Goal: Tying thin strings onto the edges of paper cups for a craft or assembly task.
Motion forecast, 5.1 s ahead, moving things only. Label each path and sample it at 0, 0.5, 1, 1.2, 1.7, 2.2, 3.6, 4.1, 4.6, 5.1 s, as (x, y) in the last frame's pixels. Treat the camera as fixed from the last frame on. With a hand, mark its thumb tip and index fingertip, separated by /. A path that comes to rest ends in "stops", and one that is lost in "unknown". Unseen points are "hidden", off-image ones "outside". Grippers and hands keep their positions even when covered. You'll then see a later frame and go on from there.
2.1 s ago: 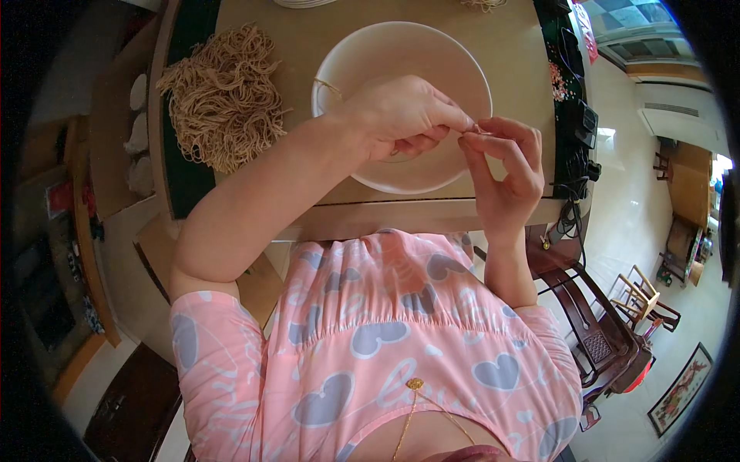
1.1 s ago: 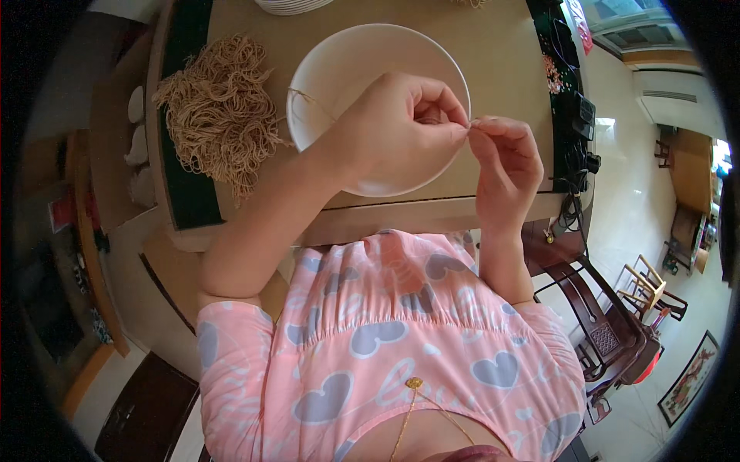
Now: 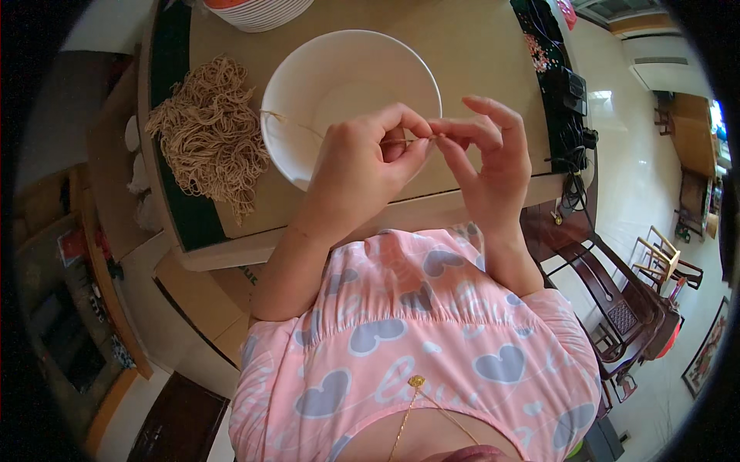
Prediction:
thin tan string: (395, 141) (394, 139) (397, 143) (395, 141) (396, 135) (405, 132) (358, 150) (362, 147) (355, 151) (371, 144)
left hand: (420, 144)/(417, 136) (420, 143)/(415, 137) (422, 147)/(422, 141) (422, 145)/(420, 140) (419, 140)/(413, 133) (423, 137)/(416, 130) (383, 148)/(381, 146) (378, 153)/(377, 125) (375, 149)/(376, 141) (385, 142)/(382, 131)
right hand: (438, 140)/(462, 99) (448, 139)/(450, 126) (435, 145)/(433, 131) (435, 144)/(431, 129) (435, 139)/(435, 133) (439, 135)/(435, 131) (402, 150)/(408, 138) (402, 151)/(405, 141) (400, 148)/(404, 142) (416, 140)/(415, 132)

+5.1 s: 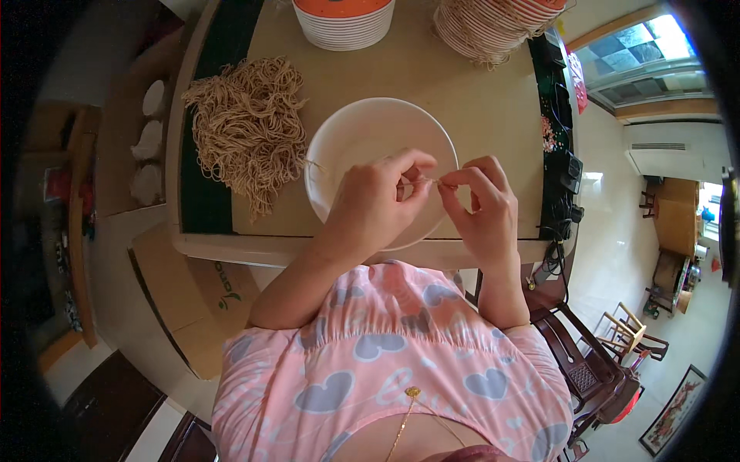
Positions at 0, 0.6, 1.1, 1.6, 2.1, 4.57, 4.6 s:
orange paper cup with white interior: (380, 162) (380, 162) (380, 162) (380, 162) (380, 162) outside outside
thin tan string: (412, 182) (413, 189) (426, 185) (408, 185) (417, 198) hidden hidden
left hand: (425, 184)/(424, 174) (427, 191)/(422, 182) (417, 178)/(412, 178) (428, 183)/(420, 178) (466, 211)/(469, 210) (384, 100)/(387, 79) (381, 103)/(383, 83)
right hand: (448, 189)/(449, 182) (444, 191)/(447, 187) (443, 192)/(446, 187) (443, 189)/(447, 183) (466, 191)/(468, 184) outside outside

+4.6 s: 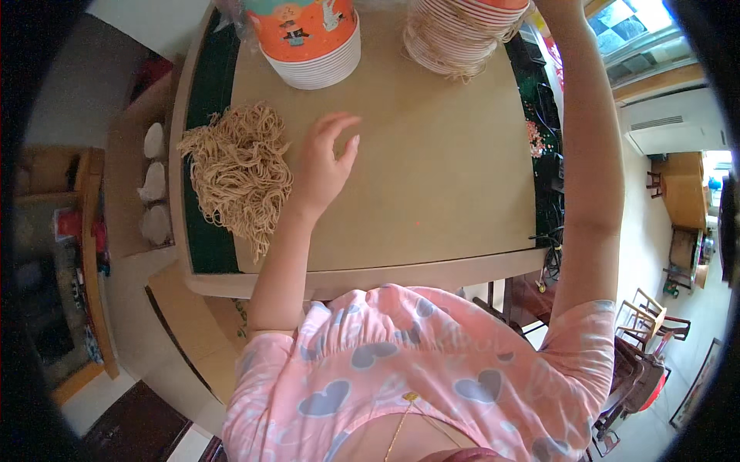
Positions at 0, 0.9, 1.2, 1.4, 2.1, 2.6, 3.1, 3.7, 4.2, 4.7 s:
orange paper cup with white interior: (491, 3) outside stops
orange paper cup with white interior: (301, 25) (301, 25) (311, 12) (304, 9) (291, 35) (380, 164) (363, 173) (351, 167) (358, 171) (363, 174)
orange paper cup with white interior: hidden hidden (320, 35) (311, 22) (346, 110) (382, 144) (482, 92) (444, 91) stops
left hand: (356, 139)/(355, 119) (241, 22)/(240, 21) (207, 5)/outside outside (205, 102)/(228, 76) (279, 174)/(283, 150) (356, 240)/(364, 233) (351, 237)/(356, 232) (356, 241)/(366, 232) (361, 244)/(376, 233)
right hand: outside (357, 13)/outside outside outside (381, 19)/outside (421, 74)/(425, 73) (541, 98)/(539, 88) (429, 251)/(417, 224) (502, 164)/(516, 144) (491, 146)/(516, 137)

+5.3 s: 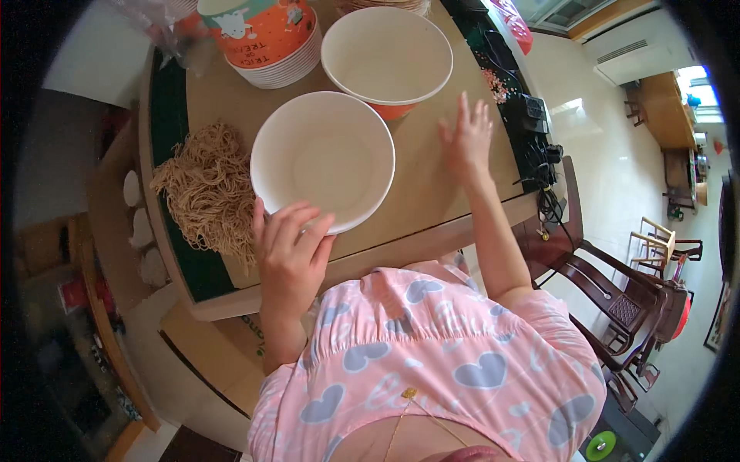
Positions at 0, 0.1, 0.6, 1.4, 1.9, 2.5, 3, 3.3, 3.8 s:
orange paper cup with white interior: (323, 163) (321, 164) (306, 143) (298, 122) stops
thin tan string: hidden hidden hidden hidden hidden hidden (120, 263) (195, 216) (119, 207)
left hand: (324, 237)/(328, 218) (329, 237)/(333, 217) (309, 212)/(318, 202) (270, 225)/(259, 210) (336, 249)/(330, 224) (242, 199)/(239, 196) (57, 251)/(58, 238) (174, 214)/(167, 209) (209, 195)/(215, 188)
right hand: (440, 125)/(467, 96) (434, 145)/(461, 112) (440, 106)/(427, 83) (413, 222)/(402, 213) (396, 238)/(369, 225) (383, 230)/(362, 223) (356, 233)/(337, 232) (233, 230)/(217, 215) (72, 90)/(85, 87)

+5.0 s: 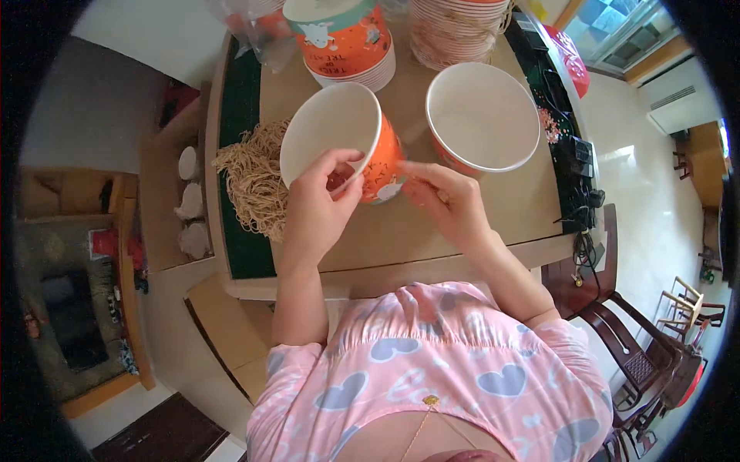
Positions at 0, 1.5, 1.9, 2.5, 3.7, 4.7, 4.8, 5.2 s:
orange paper cup with white interior: (341, 143) (343, 158) (349, 143) (360, 145) (360, 145) (362, 137) (348, 135) (352, 145)
thin tan string: (445, 199) (473, 217) (476, 226) (466, 213) (424, 219) (438, 230) (438, 228) (437, 219)
left hand: (360, 178)/(357, 157) (352, 202)/(348, 173) (387, 195)/(386, 151) (402, 244)/(395, 247) (401, 242)/(393, 243) (298, 165)/(306, 154) (340, 195)/(337, 187) (376, 195)/(381, 179)
right hand: (412, 187)/(403, 175) (400, 193)/(400, 183) (414, 183)/(413, 175) (413, 244)/(413, 237) (413, 245)/(413, 238) (423, 237)/(425, 235) (422, 234)/(423, 229) (413, 206)/(413, 199)

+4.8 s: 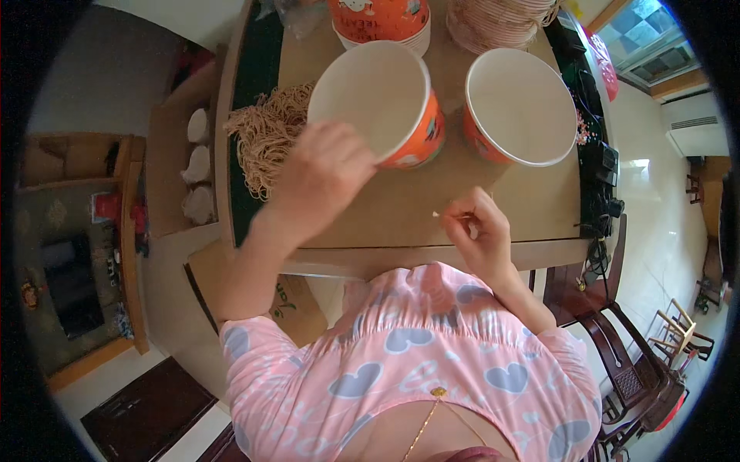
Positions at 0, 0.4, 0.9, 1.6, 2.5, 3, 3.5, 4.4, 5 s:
orange paper cup with white interior: (376, 106) (380, 117) (381, 110) (388, 103) (386, 106) (385, 105) (388, 107) (389, 113) (395, 143)
thin tan string: (462, 216) (462, 206) (500, 206) (504, 218) (504, 219) (502, 209) (502, 209) (499, 207) (455, 172)
left hand: (362, 169)/(361, 161) (402, 173)/(409, 156) (407, 148)/(408, 139) (428, 147)/(430, 136) (423, 150)/(426, 136) (423, 150)/(429, 131) (423, 154)/(430, 135) (431, 149)/(434, 141) (441, 142)/(437, 146)
right hand: (444, 220)/(447, 215) (439, 189)/(440, 182) (421, 199)/(429, 191) (440, 175)/(444, 169) (450, 164)/(455, 157) (440, 157)/(450, 151) (441, 156)/(450, 149) (440, 159)/(446, 153) (461, 178)/(459, 166)

